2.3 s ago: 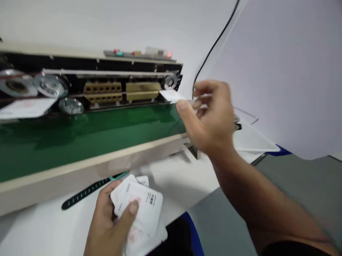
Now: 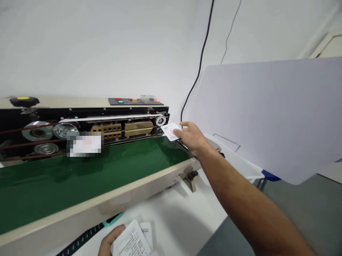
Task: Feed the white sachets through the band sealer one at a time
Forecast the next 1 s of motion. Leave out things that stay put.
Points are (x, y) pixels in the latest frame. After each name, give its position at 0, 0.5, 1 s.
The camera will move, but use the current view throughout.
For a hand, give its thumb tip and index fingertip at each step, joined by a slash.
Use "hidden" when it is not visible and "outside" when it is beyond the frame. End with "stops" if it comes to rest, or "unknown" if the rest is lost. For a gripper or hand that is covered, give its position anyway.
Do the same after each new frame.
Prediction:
white printed sachet: (172, 131) (174, 128) (158, 131)
right hand: (173, 131)/(178, 124) (175, 128)/(180, 122) (165, 131)/(174, 122)

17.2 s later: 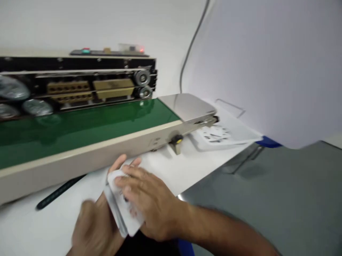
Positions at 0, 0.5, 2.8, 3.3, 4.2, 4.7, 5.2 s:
thick stack of white sachets: (124, 203) (105, 204) (100, 211) (98, 208) (96, 204) (89, 205) (82, 206)
white printed sachet: hidden hidden (114, 193) (166, 87) (81, 99) stops
white printed sachet: hidden hidden hidden hidden (110, 188) (161, 78) (113, 91)
left hand: (79, 195)/(119, 163) (97, 185)/(109, 171) (108, 187)/(112, 172) unknown
right hand: (128, 217)/(119, 192) (99, 215)/(115, 169) (115, 193)/(107, 175) (168, 87)/(172, 79) (105, 195)/(116, 175) (169, 86)/(175, 78) (141, 88)/(151, 79)

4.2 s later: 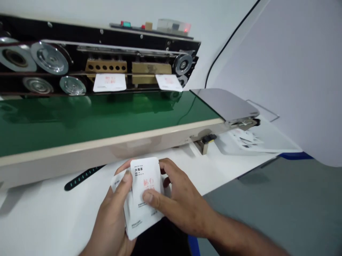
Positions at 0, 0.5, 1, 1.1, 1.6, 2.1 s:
thick stack of white sachets: (131, 199) (124, 199) (117, 199) (117, 197) (135, 193) (130, 191)
white printed sachet: (146, 186) (237, 69) (178, 79) stops
white printed sachet: hidden hidden (138, 194) (139, 191) (207, 99) (184, 80)
right hand: (144, 194)/(149, 172) (219, 80)/(227, 71) (188, 79)/(201, 69) (168, 124)/(180, 111) (212, 97)/(219, 91) (192, 75)/(203, 70)

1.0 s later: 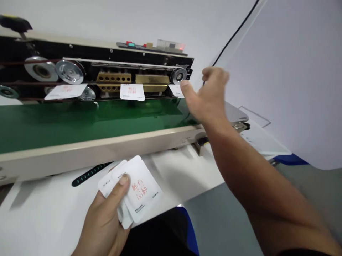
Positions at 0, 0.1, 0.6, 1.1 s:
thick stack of white sachets: (122, 192) (121, 190) (136, 190) (133, 185)
white printed sachet: (141, 188) (141, 185) (201, 104) (182, 88)
left hand: (131, 176)/(123, 163) (129, 171)/(122, 161) (128, 167)/(136, 171) (119, 166)/(122, 165)
right hand: (184, 87)/(196, 80) (167, 124)/(178, 113) (206, 103)/(211, 97) (189, 84)/(197, 80)

